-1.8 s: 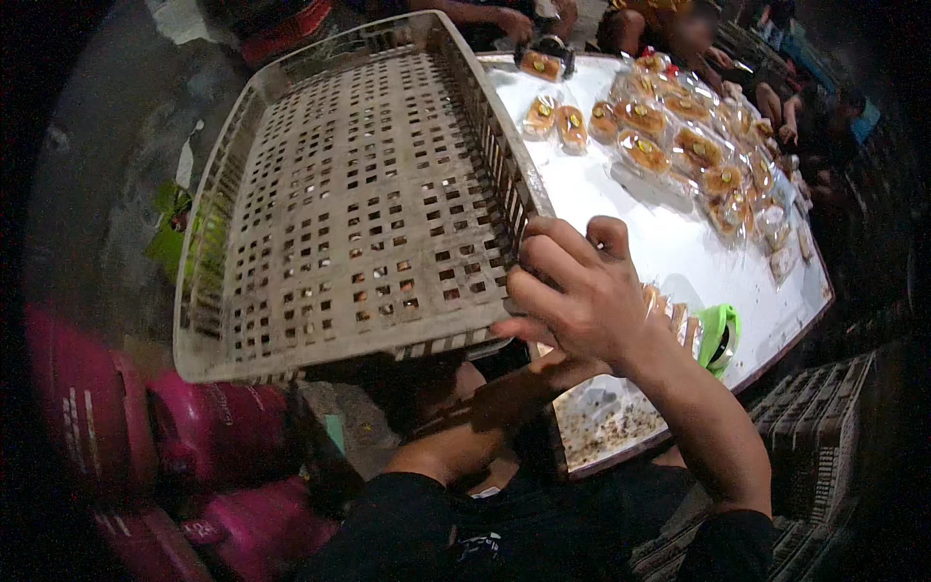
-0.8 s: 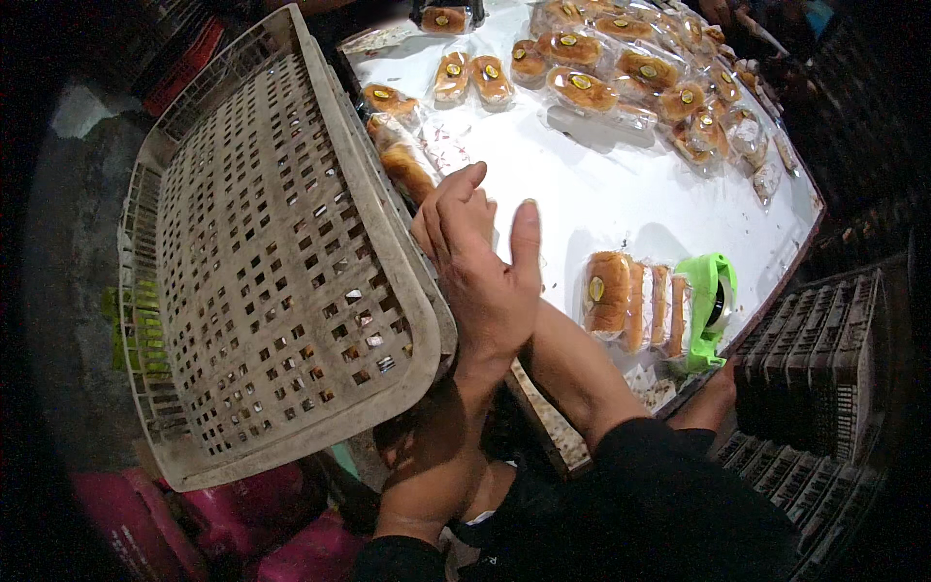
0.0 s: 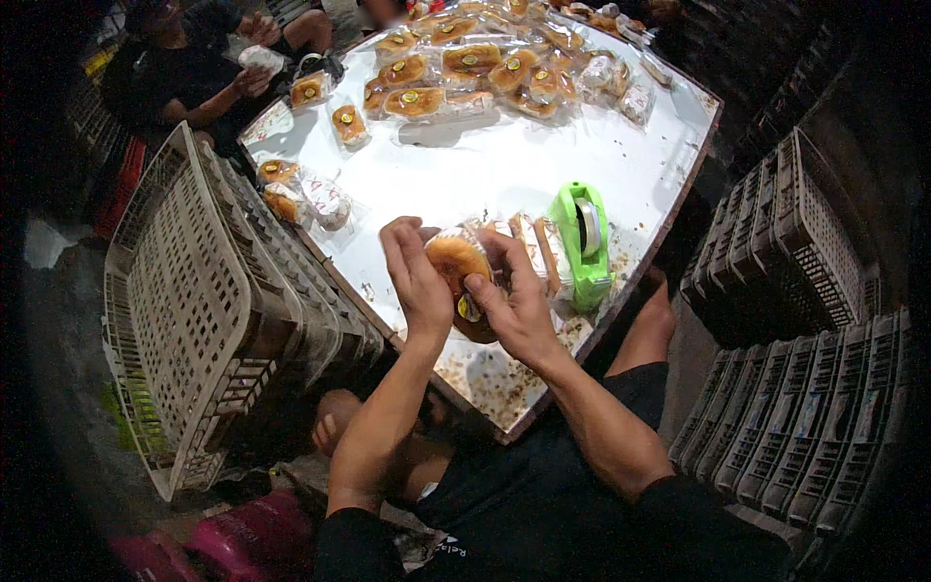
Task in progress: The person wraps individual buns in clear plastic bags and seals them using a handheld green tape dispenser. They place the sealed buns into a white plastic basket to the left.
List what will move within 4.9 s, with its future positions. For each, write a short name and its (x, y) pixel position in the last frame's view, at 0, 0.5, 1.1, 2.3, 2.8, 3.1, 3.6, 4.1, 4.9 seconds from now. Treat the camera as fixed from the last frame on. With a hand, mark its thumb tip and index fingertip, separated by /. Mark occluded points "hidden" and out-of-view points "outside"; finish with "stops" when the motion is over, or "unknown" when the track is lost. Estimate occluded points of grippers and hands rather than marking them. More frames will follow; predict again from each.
bun in clear bag: (465, 279) (442, 280) (428, 285) (447, 283) (461, 289) (467, 297) (457, 276) (458, 314) (450, 268)
left hand: (404, 222)/(427, 223) (389, 233)/(394, 241) (415, 268)/(390, 249) (420, 245)/(403, 246) (438, 249)/(425, 251) (448, 258)/(440, 260) (448, 253)/(435, 251) (404, 241)/(412, 239) (468, 237)/(427, 242)
right hand: (480, 270)/(493, 230) (495, 255)/(500, 250) (477, 222)/(474, 225) (601, 258)/(614, 258) (599, 302)/(599, 321) (476, 293)/(477, 281) (476, 277)/(483, 254) (480, 308)/(462, 305) (472, 139)/(487, 137)

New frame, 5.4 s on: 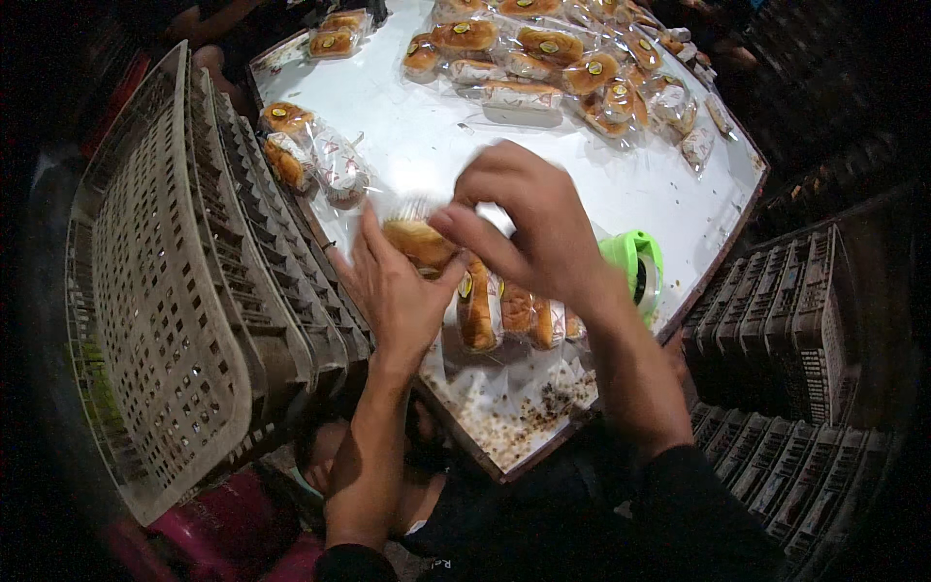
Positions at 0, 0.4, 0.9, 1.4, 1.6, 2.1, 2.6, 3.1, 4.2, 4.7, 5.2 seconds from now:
bun in clear bag: (422, 237) (518, 370) (586, 414) (554, 404) (538, 401) (524, 380) (544, 385) (556, 397) (448, 299) (437, 335) (437, 335)
bun in clear bag: (589, 73) (589, 73) (589, 73) (589, 73) (589, 73) (589, 73) (589, 73) (589, 73) (587, 120) (506, 343) (554, 386)
left hand: (466, 253)/(381, 210) (473, 270)/(487, 265) (530, 342)/(513, 319) (524, 317)/(526, 332) (517, 303)/(516, 331) (499, 319)/(473, 313) (523, 326)/(497, 316) (547, 357)/(524, 344) (434, 257)/(419, 246) (463, 296)/(467, 275) (502, 315)/(509, 323)
right hand: (446, 210)/(471, 184) (532, 341)/(541, 304) (635, 347)/(626, 339) (540, 356)/(560, 318) (533, 355)/(544, 333) (566, 328)/(595, 299) (634, 348)/(634, 356) (557, 370)/(559, 343) (606, 130)/(628, 121) (550, 336)/(570, 308) (642, 354)/(631, 339)

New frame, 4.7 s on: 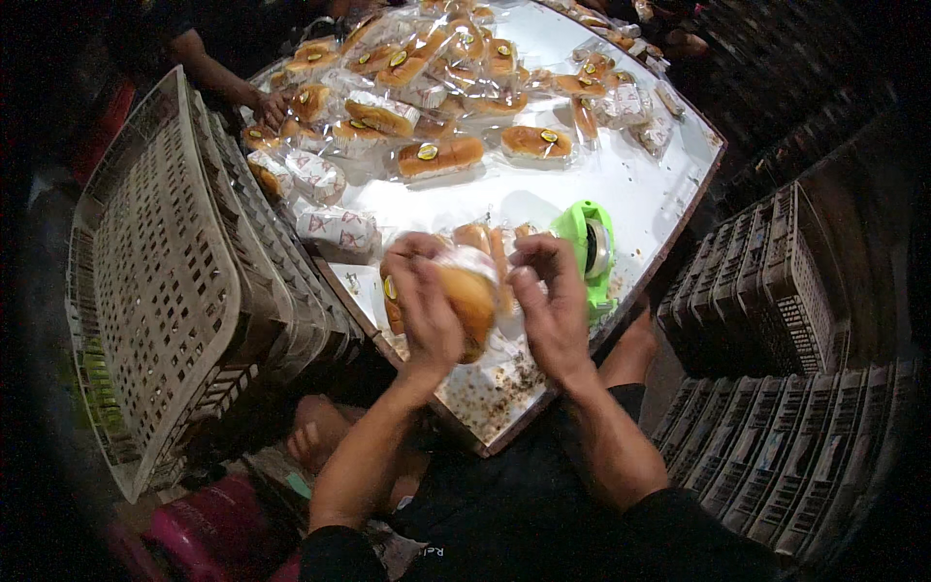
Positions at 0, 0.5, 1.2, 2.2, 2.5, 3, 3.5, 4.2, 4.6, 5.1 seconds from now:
bun in clear bag: (463, 298) (509, 326) (504, 315) (489, 326) (496, 335) (506, 327) (474, 343) (389, 295) stops
bun in clear bag: (439, 157) (439, 157) (439, 157) (439, 157) (439, 157) (439, 157) (439, 157) (436, 161) (416, 200) (466, 292)
left hand: (417, 252)/(424, 242) (448, 258)/(457, 269) (483, 294)/(474, 285) (463, 278)/(448, 287) (477, 285)/(455, 291) (484, 279)/(467, 289) (432, 278)/(428, 272) (399, 245)/(355, 247) (373, 228)/(350, 222) (435, 258)/(449, 251)
right hand: (498, 283)/(514, 259) (579, 283)/(570, 275) (548, 255)/(551, 240) (532, 275)/(542, 266) (604, 284)/(609, 291) (541, 330)/(542, 331) (494, 314)/(483, 307) (455, 171)/(462, 153) (467, 195)/(469, 160) (474, 303)/(508, 251)

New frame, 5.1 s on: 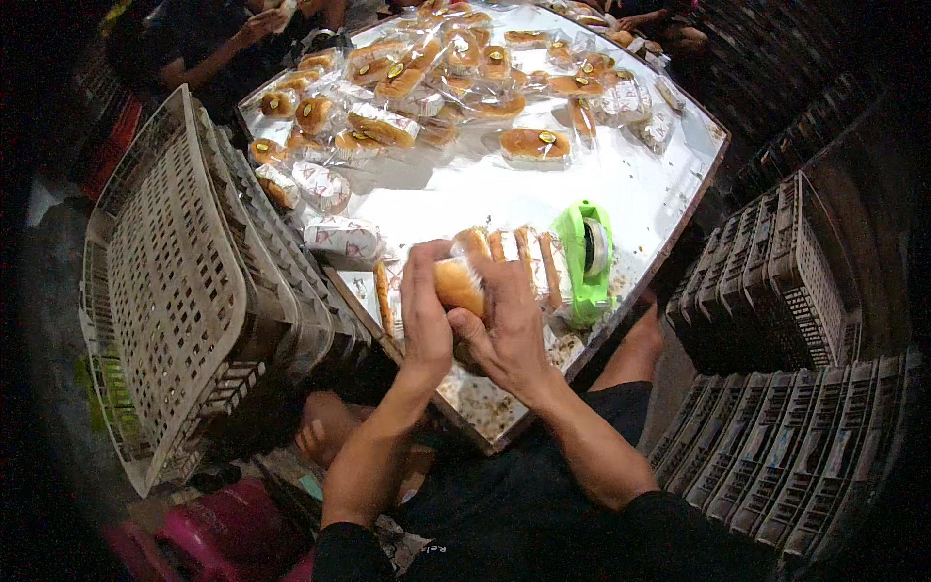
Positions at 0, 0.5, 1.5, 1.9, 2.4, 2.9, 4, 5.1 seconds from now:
bun in clear bag: (438, 266) (438, 266) (438, 266) (438, 266) (438, 266) (438, 266) hidden (428, 291)
bun in clear bag: (460, 291) (485, 331) (479, 331) (485, 349) (486, 340) (502, 348) (123, 269) (212, 275)
bun in clear bag: (473, 244) (473, 244) (473, 244) (473, 244) (473, 244) (473, 244) hidden (453, 273)
bun in clear bag: (503, 250) (503, 250) (503, 250) (503, 250) (503, 250) (503, 250) hidden (486, 279)
bun in clear bag: (529, 262) (529, 262) (529, 262) (529, 262) (529, 262) (529, 262) hidden (502, 258)
left hand: (430, 260)/(444, 253) (450, 288)/(451, 293) (468, 290)/(482, 304) (481, 286)/(478, 301) (478, 297)/(450, 299) (488, 295)/(471, 299) (111, 228)/(118, 232) (425, 282)/(367, 274)
right hand: (466, 301)/(498, 250) (554, 314)/(545, 308) (476, 326)/(510, 268) (493, 311)/(495, 290) (583, 287)/(596, 279) (595, 321)/(597, 332) (387, 289)/(404, 227) (471, 252)/(490, 210)

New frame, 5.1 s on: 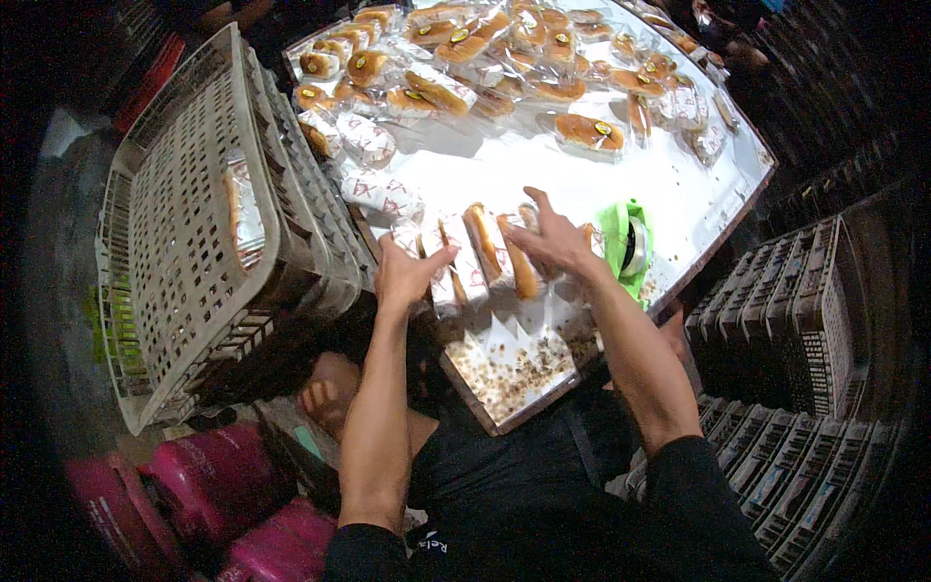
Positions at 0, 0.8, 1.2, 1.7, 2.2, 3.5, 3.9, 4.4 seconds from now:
bun in clear bag: (460, 262) (174, 295) stops
bun in clear bag: (438, 271) (155, 320) stops
bun in clear bag: (410, 255) (139, 342) stops
bun in clear bag: (487, 247) (194, 271) stops
bun in clear bag: (519, 259) (217, 249) stops
bun in clear bag: (538, 240) (224, 228) (224, 228) hidden hidden hidden hidden hidden
bun in clear bag: (381, 195) (381, 195) (381, 195) (443, 236) (547, 293) (490, 312) (499, 325) (515, 297)
left hand: (459, 252)/(400, 236) (145, 247)/(127, 255) (170, 188)/(189, 184) (328, 194)/(275, 106) (500, 212)/(514, 209) (489, 247)/(497, 255) (509, 251)/(504, 258) (503, 256)/(474, 253)
right hand: (509, 229)/(534, 191) (207, 118)/(232, 57) (399, 228)/(386, 181) (449, 262)/(475, 226) (549, 257)/(561, 233) (523, 258)/(547, 224) (524, 277)/(531, 255) (630, 274)/(639, 267)

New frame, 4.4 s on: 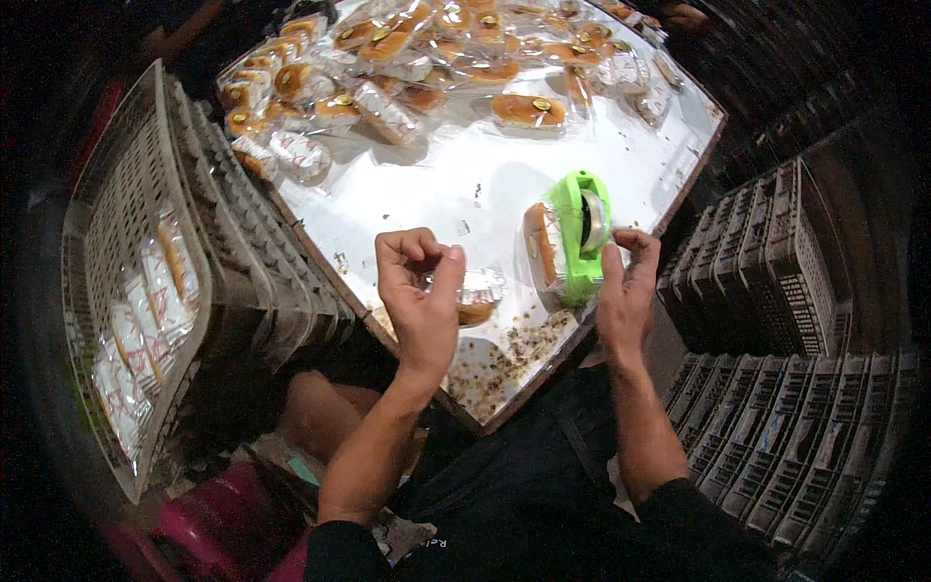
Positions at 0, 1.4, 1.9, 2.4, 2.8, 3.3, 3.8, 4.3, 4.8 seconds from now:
bun in clear bag: (474, 297) (488, 266) (522, 229) stops
bun in clear bag: (527, 111) (527, 111) (527, 105) (397, 213) (526, 294) (498, 305) (494, 298) (466, 306) (488, 309)
left hand: (457, 252)/(425, 254) (448, 241)/(436, 220) (500, 206)/(470, 208) (336, 200)/(358, 200) (490, 268)/(468, 264) (419, 240)/(434, 244) (472, 240)/(484, 252) (438, 226)/(448, 249) (472, 262)/(439, 263)
right hand: (595, 250)/(604, 241) (499, 264)/(477, 273) (531, 121)/(546, 104) (413, 241)/(426, 195) (580, 273)/(585, 271) (548, 271)/(545, 266) (513, 241)/(521, 212) (472, 263)/(478, 246) (593, 266)/(605, 259)

